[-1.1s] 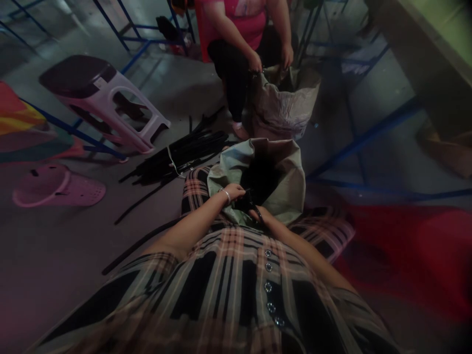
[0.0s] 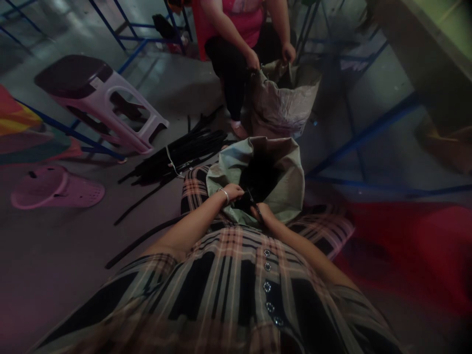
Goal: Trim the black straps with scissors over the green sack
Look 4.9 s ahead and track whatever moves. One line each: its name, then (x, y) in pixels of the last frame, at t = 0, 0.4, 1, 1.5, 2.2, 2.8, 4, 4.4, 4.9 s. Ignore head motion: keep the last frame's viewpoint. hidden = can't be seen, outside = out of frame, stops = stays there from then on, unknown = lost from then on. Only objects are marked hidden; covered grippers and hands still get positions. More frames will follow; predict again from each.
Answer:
long black strap: (171, 222) (172, 222) (174, 220) (175, 218) (176, 218) (178, 214) stops

